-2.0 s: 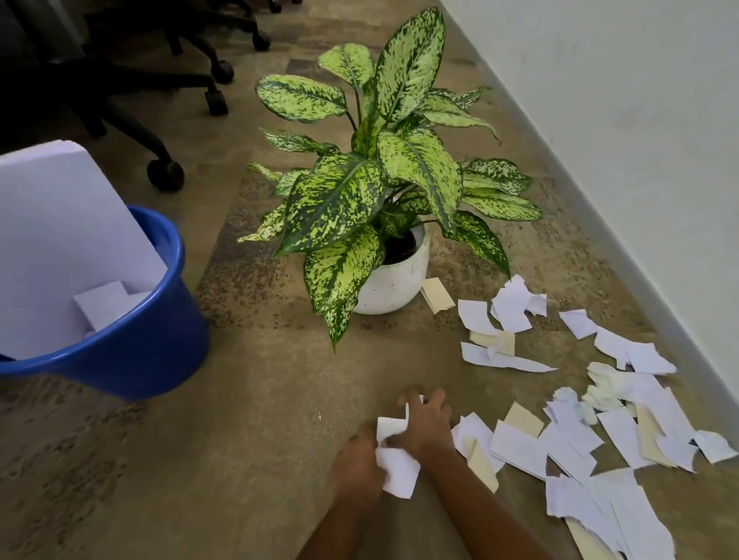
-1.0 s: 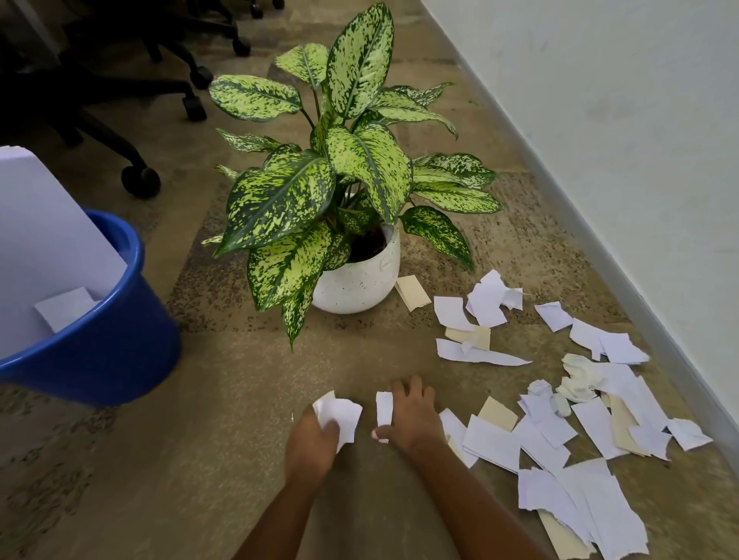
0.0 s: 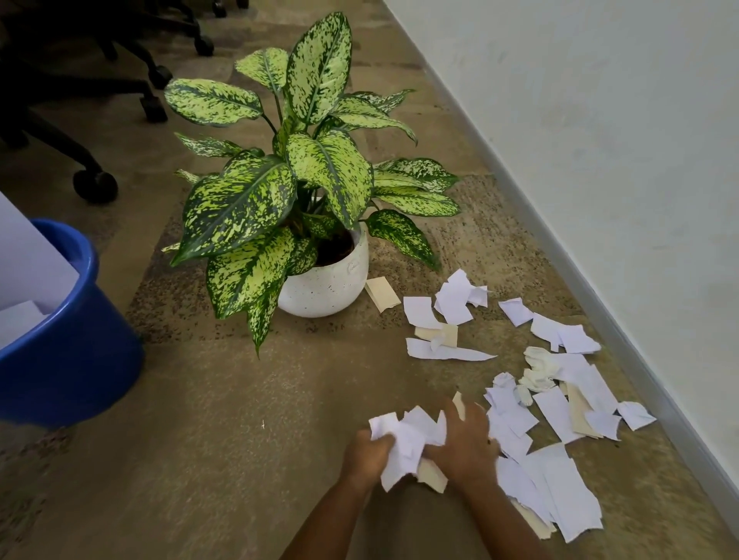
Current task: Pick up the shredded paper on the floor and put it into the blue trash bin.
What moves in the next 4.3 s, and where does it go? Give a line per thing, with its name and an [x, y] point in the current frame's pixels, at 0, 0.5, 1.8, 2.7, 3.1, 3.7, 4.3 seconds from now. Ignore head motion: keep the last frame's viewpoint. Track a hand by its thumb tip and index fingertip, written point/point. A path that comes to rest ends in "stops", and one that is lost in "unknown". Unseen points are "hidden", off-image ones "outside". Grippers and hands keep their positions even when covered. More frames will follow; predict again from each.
bunch of white paper scraps: [404, 441] [405, 439] [5, 302] [12, 330] [12, 330] hidden hidden
bunch of white and tan paper scraps: [449, 428] [449, 428] [449, 428] [449, 428] [422, 432] [424, 434] [437, 415]
left hand: [393, 435]/[384, 431] [409, 462]/[393, 449] outside [308, 420]/[310, 388] [409, 453]/[389, 416] [411, 427]/[408, 430] [428, 390]/[467, 406]
right hand: [421, 435]/[444, 394] [413, 434]/[427, 417] outside [365, 384]/[369, 395] [419, 450]/[436, 382] [423, 429]/[438, 408] [424, 415]/[430, 386]

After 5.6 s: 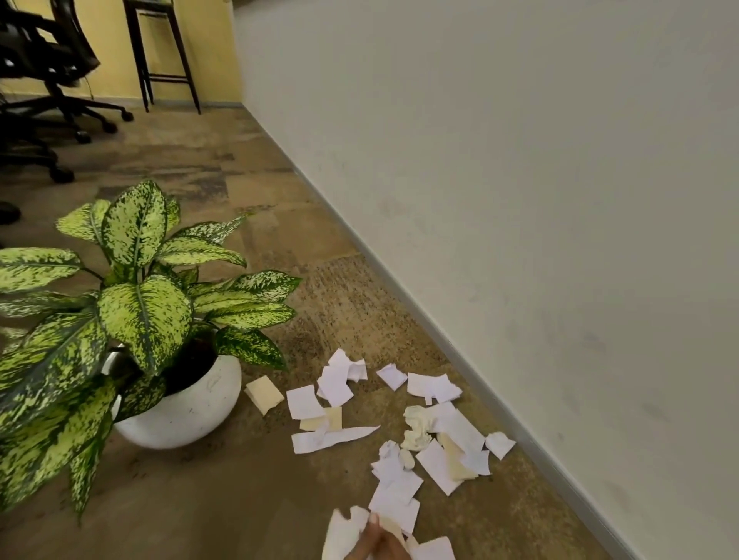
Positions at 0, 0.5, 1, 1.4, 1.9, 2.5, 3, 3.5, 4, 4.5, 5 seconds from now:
bunch of white and tan paper scraps: hidden hidden hidden [333, 509] [312, 521] [296, 532] [124, 554] outside outside outside outside

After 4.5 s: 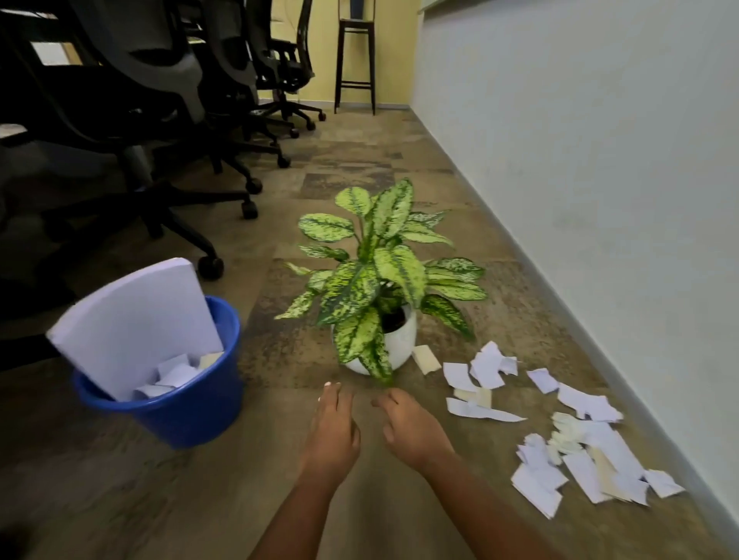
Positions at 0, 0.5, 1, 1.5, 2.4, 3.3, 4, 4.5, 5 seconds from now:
bunch of crumpled white paper scraps: [538, 472] [538, 472] [534, 467] [521, 474] [489, 464] [481, 478] [463, 490] [458, 485] [406, 446]
tan and white paper scraps: [598, 475] [598, 475] [598, 475] [598, 475] [590, 468] [550, 467] [507, 475] [526, 489] [428, 446]
left hand: [351, 414]/[350, 375] [467, 450]/[458, 415] [505, 469]/[494, 445] [509, 455]/[504, 453] [489, 468]/[486, 445] [481, 479]/[477, 464] [456, 496]/[467, 481] [453, 492]/[459, 477] [412, 443]/[406, 426]
right hand: [385, 417]/[372, 395] [524, 463]/[522, 443] [517, 493]/[547, 441] [522, 466]/[518, 465] [580, 476]/[581, 453] [553, 479]/[560, 446] [500, 483]/[518, 453] [523, 496]/[537, 472] [414, 445]/[411, 441]

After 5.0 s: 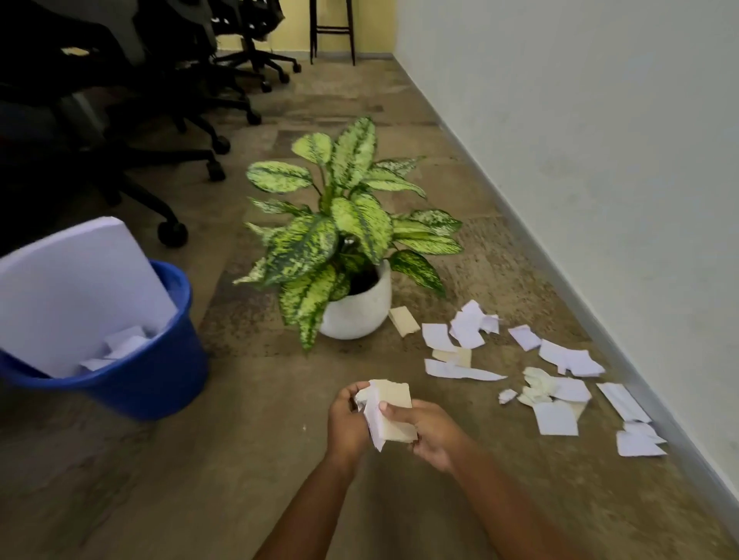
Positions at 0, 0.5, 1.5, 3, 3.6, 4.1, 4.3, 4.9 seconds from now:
bunch of crumpled white paper scraps: [372, 410] [192, 339] [119, 350] hidden hidden hidden hidden hidden
tan and white paper scraps: [395, 409] [206, 339] hidden hidden hidden hidden hidden hidden
crumpled cream paper wad with scraps: [536, 386] [536, 386] [536, 386] [519, 396] [530, 404] [528, 413] [517, 402] [468, 366]
long white paper strip: [461, 372] [461, 372] [461, 372] [461, 372] [461, 372] [461, 372] [461, 372] [485, 375]
left hand: [377, 406]/[371, 389] [135, 316]/[160, 327] [247, 387]/[247, 351] [478, 413]/[462, 396] [531, 425]/[517, 387] [523, 414]/[520, 407] [507, 403]/[509, 392] [455, 375]/[456, 359]
right hand: [378, 409]/[376, 404] [193, 344]/[195, 331] [265, 373]/[258, 371] [529, 413]/[527, 395] [564, 402]/[566, 385] [538, 404]/[542, 370] [543, 413]/[543, 374] [547, 421]/[537, 403]

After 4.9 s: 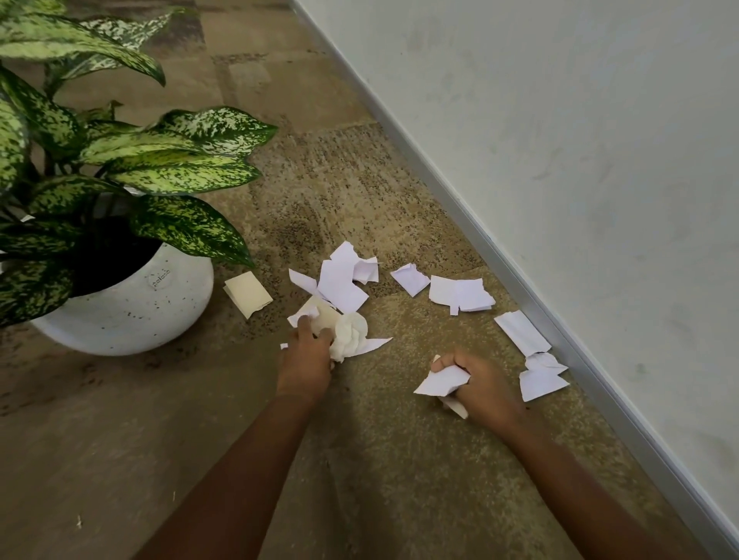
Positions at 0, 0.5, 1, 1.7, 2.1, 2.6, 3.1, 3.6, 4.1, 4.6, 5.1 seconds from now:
crumpled cream paper wad with scraps: [348, 335] [360, 361] [294, 383] outside outside outside outside stops
long white paper strip: [367, 344] [342, 342] [274, 358] outside outside outside stops
small bunch of white paper scraps: hidden hidden [372, 360] [318, 418] [318, 418] [318, 418] [323, 421] [329, 423] [384, 429] [390, 438] [389, 438]
torn white paper scrap: [543, 376] [543, 376] [543, 376] [543, 376] [543, 376] [543, 376] [543, 376] [543, 376] [537, 367] [532, 358] [478, 388]
left hand: [328, 355]/[328, 331] [338, 369]/[346, 350] [295, 360]/[329, 352] [30, 454]/[31, 425] outside outside [83, 506]/[92, 444] [309, 410]/[312, 408] [367, 427]/[371, 395] [377, 428]/[393, 397] [377, 427]/[391, 399]
right hand: [444, 389]/[431, 369] [396, 363]/[384, 346] [305, 405]/[298, 346] [208, 496]/[220, 421] outside/[199, 461] outside/[199, 452] [306, 465]/[303, 440] [284, 408]/[279, 363] [498, 382]/[519, 341] [531, 366]/[527, 342] [483, 379]/[480, 365]

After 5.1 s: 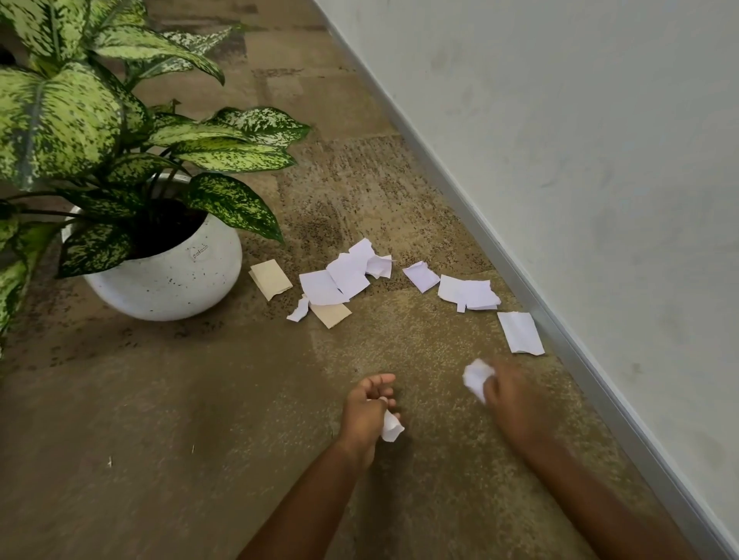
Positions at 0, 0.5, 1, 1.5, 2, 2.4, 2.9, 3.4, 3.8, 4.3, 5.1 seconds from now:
small bunch of white paper scraps: [391, 426] [394, 410] [381, 406] [368, 373] [301, 313] [319, 311] [347, 342] [312, 346] [207, 388] outside outside
torn white paper scrap: [478, 378] [397, 406] hidden hidden hidden hidden hidden hidden hidden hidden hidden
rectangular white paper scrap: [521, 333] [521, 333] [514, 324] [367, 368] hidden hidden hidden hidden hidden hidden hidden
wide torn white paper scrap: [468, 292] [468, 292] [468, 292] [468, 292] [469, 291] [455, 289] [420, 325] [324, 344] hidden hidden hidden
left hand: [380, 405]/[396, 380] [404, 380]/[396, 367] [376, 387]/[381, 361] [352, 334]/[368, 339] [312, 321]/[285, 301] [340, 314]/[302, 296] [349, 342]/[340, 332] [304, 335]/[324, 345] [100, 352]/[214, 363] outside [24, 559]/outside
right hand: [484, 369]/[482, 358] [403, 387]/[399, 392] [507, 341]/[508, 319] [371, 376]/[360, 372] [429, 308]/[448, 278] [428, 300]/[449, 283] [414, 331]/[414, 321] [298, 356]/[270, 365] [172, 403]/[156, 415] outside outside

